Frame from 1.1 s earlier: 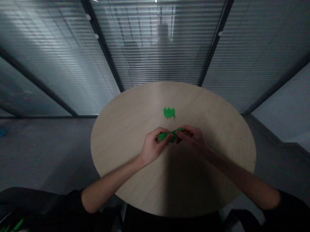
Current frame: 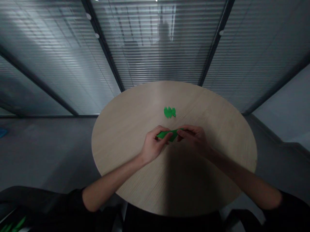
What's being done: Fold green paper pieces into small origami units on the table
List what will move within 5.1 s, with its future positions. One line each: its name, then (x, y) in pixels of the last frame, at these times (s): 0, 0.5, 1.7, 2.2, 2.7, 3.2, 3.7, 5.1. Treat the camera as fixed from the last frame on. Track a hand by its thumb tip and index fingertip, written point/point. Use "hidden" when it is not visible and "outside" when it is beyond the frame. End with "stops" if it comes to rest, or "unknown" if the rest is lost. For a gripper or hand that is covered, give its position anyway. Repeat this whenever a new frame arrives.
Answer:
green folded paper: (170, 135) (171, 135) (170, 132) (172, 131) (175, 130) (176, 130) (176, 130) (178, 133)
right hand: (177, 131)/(177, 134) (176, 130)/(178, 136) (170, 138)/(173, 145) (171, 138)/(172, 142) (174, 136)/(174, 138) (173, 136)/(174, 139) (173, 136)/(176, 139) (175, 136)/(174, 133)

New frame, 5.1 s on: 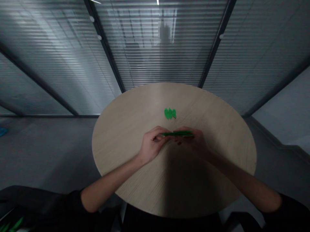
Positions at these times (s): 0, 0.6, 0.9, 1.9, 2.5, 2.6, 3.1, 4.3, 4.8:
green folded paper: (178, 134) (178, 135) (177, 135) (178, 135) (177, 134) (176, 133) (174, 134) (174, 137) (172, 132)
left hand: (171, 136)/(171, 136) (173, 137)/(172, 138) (173, 138)/(172, 139) (172, 133)/(166, 140) (176, 138)/(171, 142) (175, 137)/(170, 142) (174, 135)/(172, 138) (176, 139)/(172, 143) (169, 129)/(169, 140)
right hand: (175, 138)/(174, 135) (176, 137)/(176, 139) (174, 138)/(177, 140) (176, 134)/(178, 138) (175, 134)/(177, 139) (174, 134)/(176, 139) (172, 139)/(174, 142) (177, 132)/(179, 138) (174, 137)/(175, 140)

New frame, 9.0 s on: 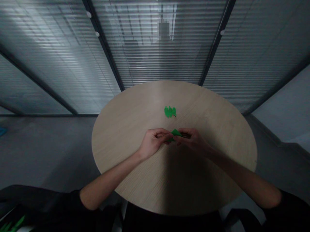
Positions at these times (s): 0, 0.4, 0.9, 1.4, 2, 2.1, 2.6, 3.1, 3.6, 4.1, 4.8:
right hand: (173, 138)/(172, 139) (173, 138)/(174, 138) (173, 139)/(174, 141) (172, 139)/(175, 142) (173, 136)/(173, 137) (173, 137)/(174, 138) (174, 137)/(179, 141) (181, 124)/(183, 139) (174, 135)/(179, 144) (181, 126)/(180, 139) (176, 137)/(178, 142)

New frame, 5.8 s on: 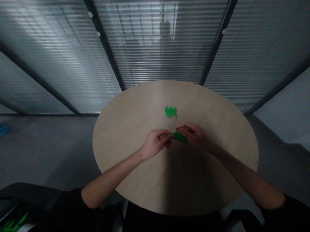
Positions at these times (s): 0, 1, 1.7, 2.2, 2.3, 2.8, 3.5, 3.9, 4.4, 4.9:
green folded paper: (180, 137) (178, 137) (176, 135) (175, 135) (175, 135) (175, 136) (174, 136) (174, 136) (172, 135) (172, 135)
left hand: (175, 135)/(173, 140) (173, 131)/(171, 134) (174, 133)/(175, 128) (171, 133)/(172, 125) (171, 133)/(171, 126) (168, 135)/(171, 131) (173, 135)/(175, 133) (174, 135)/(174, 135) (175, 135)/(172, 129) (177, 137)/(171, 144)
right hand: (179, 129)/(178, 134) (179, 130)/(180, 134) (178, 131)/(173, 128) (179, 133)/(177, 130) (179, 132)/(177, 130) (177, 133)/(175, 130) (177, 134)/(177, 134) (177, 132)/(176, 132) (177, 131)/(177, 136) (176, 132)/(176, 136)

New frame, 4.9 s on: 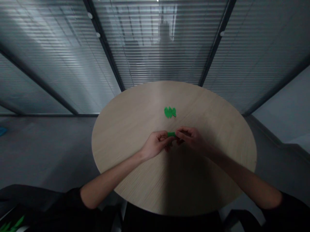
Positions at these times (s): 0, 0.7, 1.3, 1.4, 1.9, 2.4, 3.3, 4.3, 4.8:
left hand: (176, 138)/(170, 144) (174, 136)/(172, 142) (172, 132)/(169, 143) (172, 133)/(170, 143) (173, 133)/(171, 143) (177, 138)/(174, 146) (175, 136)/(173, 146) (173, 132)/(172, 135) (171, 134)/(171, 142)

